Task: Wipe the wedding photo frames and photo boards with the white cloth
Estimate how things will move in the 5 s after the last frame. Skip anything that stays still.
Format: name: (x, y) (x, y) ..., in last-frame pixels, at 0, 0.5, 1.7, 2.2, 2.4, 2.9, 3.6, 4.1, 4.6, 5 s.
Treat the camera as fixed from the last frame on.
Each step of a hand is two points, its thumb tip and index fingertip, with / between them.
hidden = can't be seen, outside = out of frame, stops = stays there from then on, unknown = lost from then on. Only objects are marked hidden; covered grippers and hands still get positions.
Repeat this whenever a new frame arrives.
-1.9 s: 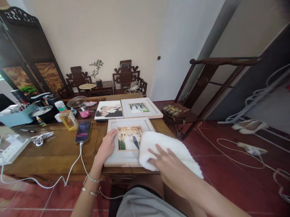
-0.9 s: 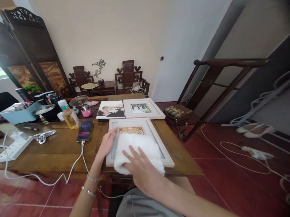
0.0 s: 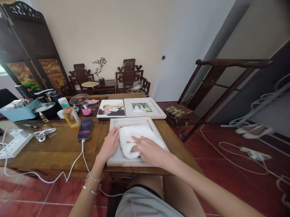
white cloth: (137, 139) (122, 121) (172, 153) (149, 130) (158, 152) (145, 121) (141, 141) (134, 139) (166, 138) (162, 139)
right hand: (145, 152)/(132, 153) (124, 130)/(115, 128) (178, 168)/(156, 164) (149, 142)/(138, 138) (158, 170)/(142, 166) (143, 134)/(132, 127) (144, 158)/(127, 152) (133, 157)/(119, 152) (177, 157)/(159, 157) (172, 162)/(155, 159)

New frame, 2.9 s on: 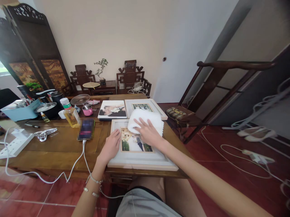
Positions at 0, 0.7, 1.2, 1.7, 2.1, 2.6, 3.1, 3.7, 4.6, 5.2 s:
white cloth: (146, 122) (143, 142) (135, 140) (165, 139) (162, 140) (159, 135) (154, 139) (143, 119) (165, 146) (142, 127)
left hand: (120, 139)/(123, 133) (121, 137)/(123, 133) (118, 133)/(120, 127) (124, 141)/(125, 134) (121, 138)/(123, 133) stops
right hand: (144, 135)/(133, 128) (145, 159)/(128, 153) (134, 158)/(120, 153) (179, 159)/(160, 158) (174, 163)/(156, 160) (169, 152)/(152, 148) (157, 156)/(142, 152) (136, 132)/(128, 126) (172, 166)/(154, 164) (136, 142)/(127, 134)

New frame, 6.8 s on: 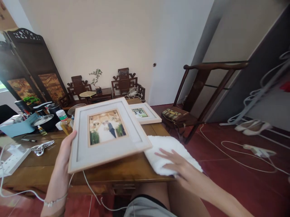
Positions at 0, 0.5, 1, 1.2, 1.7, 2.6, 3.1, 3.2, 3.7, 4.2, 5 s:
white cloth: (171, 155) (166, 162) (166, 162) (166, 162) (166, 162) (166, 162) (166, 162) (166, 162) (167, 159) (165, 138) (149, 137)
light wooden wedding photo frame with golden picture: (106, 127) (127, 104) (136, 107) (136, 109) stops
white photo board with bride and groom portrait: (109, 116) (109, 116) (109, 116) (109, 116) (109, 116) (111, 116) (110, 116) (110, 117) (100, 118) (114, 152) (133, 149)
left hand: (79, 133)/(84, 132) (108, 105)/(110, 106) (124, 111)/(122, 111) (123, 112)/(121, 112) (125, 112)/(122, 113) (113, 113)/(108, 113) (105, 119)/(99, 121) (104, 118)/(99, 121) (93, 119)/(90, 123) (100, 142)/(99, 139) (120, 138)/(118, 136)
right hand: (176, 173)/(163, 171) (159, 102)/(150, 109) (153, 109)/(153, 112) (154, 111)/(155, 115) (156, 112)/(159, 116) unknown

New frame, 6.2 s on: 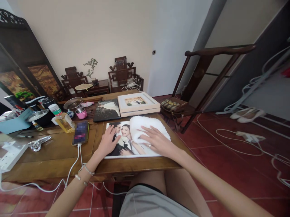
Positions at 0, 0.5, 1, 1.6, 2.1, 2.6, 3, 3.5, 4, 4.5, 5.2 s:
white cloth: (149, 131) (149, 133) (144, 124) (159, 149) (147, 123) (154, 140) (143, 124) (150, 135) (154, 141) (143, 123) (146, 131)
left hand: (120, 136)/(118, 129) (118, 135)/(116, 128) (118, 136)/(116, 128) (118, 139)/(117, 130) (119, 139)/(117, 131) (117, 138)/(115, 130) (116, 137)/(114, 130) stops
right hand: (146, 142)/(139, 140) (156, 148)/(142, 147) (150, 135)/(137, 134) (173, 172)/(157, 172) (149, 133)/(140, 130) (163, 159)/(149, 158) (146, 135)/(135, 133) (157, 150)/(143, 149) (161, 160)/(147, 159) (147, 133)/(136, 131) (152, 145)/(139, 143)

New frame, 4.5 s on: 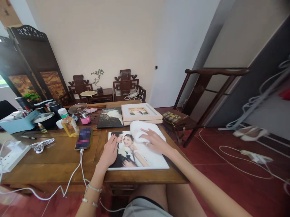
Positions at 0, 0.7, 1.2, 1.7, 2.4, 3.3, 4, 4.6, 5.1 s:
white cloth: (147, 133) (149, 141) (151, 157) (137, 134) (142, 136) (145, 132) (137, 137) (152, 148) (132, 153)
left hand: (117, 144)/(118, 137) (118, 144)/(119, 137) (117, 144)/(118, 137) (117, 144)/(118, 137) (117, 144)/(118, 137) (117, 144)/(118, 137) (117, 144)/(118, 136) (116, 143)/(119, 138) (114, 138)/(115, 133)
right hand: (150, 143)/(140, 139) (156, 155)/(142, 152) (161, 180)/(146, 177) (135, 145)/(127, 143) (135, 147)/(130, 146) (144, 141)/(136, 140) (132, 146)/(126, 144) (148, 161)/(142, 161) (130, 174)/(120, 171)

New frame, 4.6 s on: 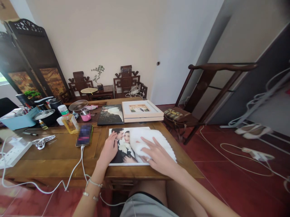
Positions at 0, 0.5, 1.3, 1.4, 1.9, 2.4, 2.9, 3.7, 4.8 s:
white cloth: (152, 145) (132, 149) (153, 135) (142, 133) (137, 129) (163, 149) (151, 131) (156, 138) (152, 130)
left hand: (116, 139)/(119, 135) (114, 135)/(115, 130) (124, 146)/(122, 136) (124, 146)/(122, 136) (124, 145)/(123, 136) (124, 145)/(122, 136) (124, 144)/(123, 135) (121, 143)/(121, 135) (121, 143)/(120, 135)
right hand: (148, 157)/(141, 157) (130, 170)/(120, 168) (147, 143)/(141, 142) (136, 137)/(132, 138) (131, 130)/(130, 133) (163, 164)/(158, 160) (147, 135)/(144, 135) (152, 147)/(148, 144) (145, 135)/(142, 135)

